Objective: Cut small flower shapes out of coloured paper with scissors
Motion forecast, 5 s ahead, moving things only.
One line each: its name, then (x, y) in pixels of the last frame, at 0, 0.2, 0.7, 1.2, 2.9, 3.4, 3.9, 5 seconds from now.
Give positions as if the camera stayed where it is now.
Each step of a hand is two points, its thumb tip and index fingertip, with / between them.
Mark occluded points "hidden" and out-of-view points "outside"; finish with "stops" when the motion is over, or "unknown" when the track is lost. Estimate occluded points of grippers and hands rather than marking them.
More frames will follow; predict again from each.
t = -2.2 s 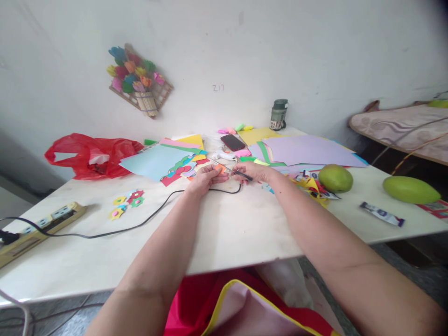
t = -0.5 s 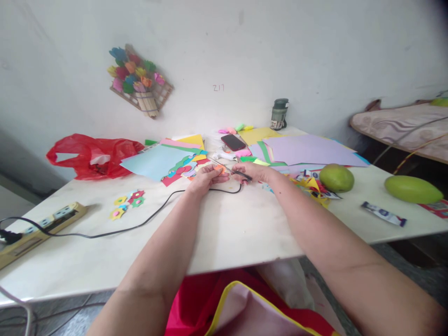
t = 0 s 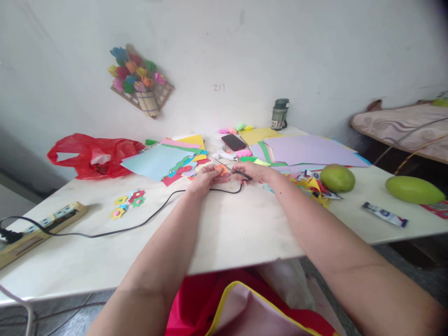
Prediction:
black-handled scissors: (232, 171) (232, 171) (232, 171) (233, 171) (234, 170) (234, 171) (234, 172) (237, 162)
right hand: (233, 177)/(232, 176) (234, 178)/(233, 177) (233, 179)/(232, 177) (233, 179)/(232, 176) (233, 178)/(237, 178) (233, 178)/(236, 178) (233, 179)/(237, 179) (234, 174)/(234, 165)

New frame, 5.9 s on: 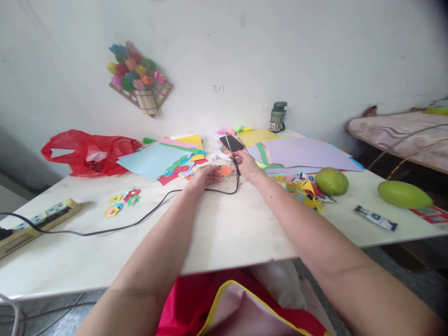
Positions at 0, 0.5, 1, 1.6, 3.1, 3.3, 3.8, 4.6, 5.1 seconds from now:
black-handled scissors: (234, 159) (231, 159) (232, 158) (236, 159) (235, 170) (236, 169) (236, 167) (236, 159) (233, 166)
orange paper flower: (225, 171) (222, 171) (221, 170) (217, 168) (205, 164) (209, 172) (205, 176) (191, 170) (202, 170)
left hand: (218, 167)/(219, 169) (220, 172)/(217, 172) (215, 165)/(216, 170) (217, 169)/(213, 170) (204, 163)/(203, 165) (208, 172)/(205, 175) (206, 176)/(201, 179) (199, 164)/(195, 169) (203, 170)/(200, 172)
right hand: (226, 165)/(230, 158) (225, 170)/(227, 160) (225, 168)/(228, 160) (232, 166)/(234, 162) (235, 177)/(235, 173) (237, 176)/(236, 172) (238, 172)/(236, 167) (238, 165)/(234, 160) (235, 172)/(229, 165)

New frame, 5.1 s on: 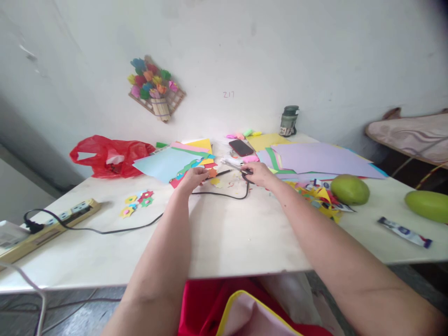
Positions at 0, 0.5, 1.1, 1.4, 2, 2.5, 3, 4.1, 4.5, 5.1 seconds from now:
black-handled scissors: (242, 170) (249, 164) (246, 167) (244, 168) (242, 172) (240, 173) (238, 181) (240, 181) (240, 179) (242, 175)
orange paper flower: (212, 174) (214, 169) (212, 170) (213, 174) (218, 183) stops
left hand: (213, 174)/(210, 176) (214, 171)/(211, 173) (212, 174)/(207, 176) (213, 177)/(208, 179) (218, 183)/(213, 183) (212, 183)/(211, 181) (213, 183)/(209, 184) (212, 180)/(210, 179) stops
right hand: (244, 176)/(239, 170) (252, 169)/(248, 164) (248, 174)/(246, 167) (246, 176)/(243, 168) (244, 179)/(240, 173) (244, 179)/(238, 174) (247, 186)/(237, 182) (249, 187)/(239, 183) (249, 186)/(239, 181) (247, 182)/(241, 177)

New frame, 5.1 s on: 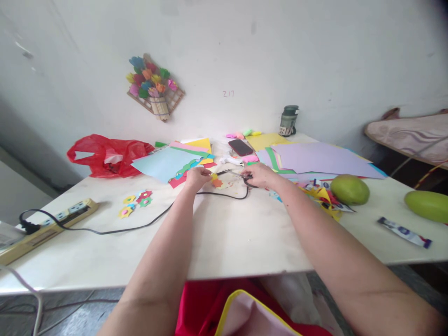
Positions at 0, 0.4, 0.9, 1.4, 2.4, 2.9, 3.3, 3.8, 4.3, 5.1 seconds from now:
yellow paper flower: (214, 176) (210, 171) (216, 166) (229, 173) (227, 173) (229, 176) (230, 178) (219, 169) stops
left hand: (211, 179)/(211, 175) (208, 172)/(206, 169) (213, 169)/(210, 163) (224, 175)/(223, 167) (224, 175)/(220, 178) (197, 159)/(200, 161) (178, 158)/(177, 160) (184, 167)/(184, 168) (194, 173)/(193, 172) (197, 178)/(200, 176)
right hand: (247, 182)/(240, 176) (244, 181)/(240, 173) (246, 187)/(243, 185) (232, 175)/(232, 176) (233, 164)/(232, 174) (231, 176)/(233, 178) (233, 177)/(234, 180) (223, 169)/(224, 171) stops

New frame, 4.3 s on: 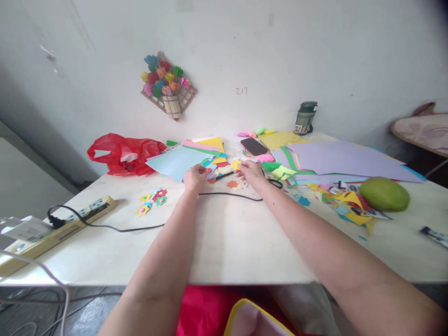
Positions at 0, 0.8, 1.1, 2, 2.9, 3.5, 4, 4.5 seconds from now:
left hand: (208, 172)/(207, 171) (211, 177)/(213, 175) (210, 176)/(212, 173) (214, 174)/(212, 174) (225, 172)/(222, 170) (227, 172)/(221, 171) (224, 169)/(221, 169) (235, 167)/(228, 159)

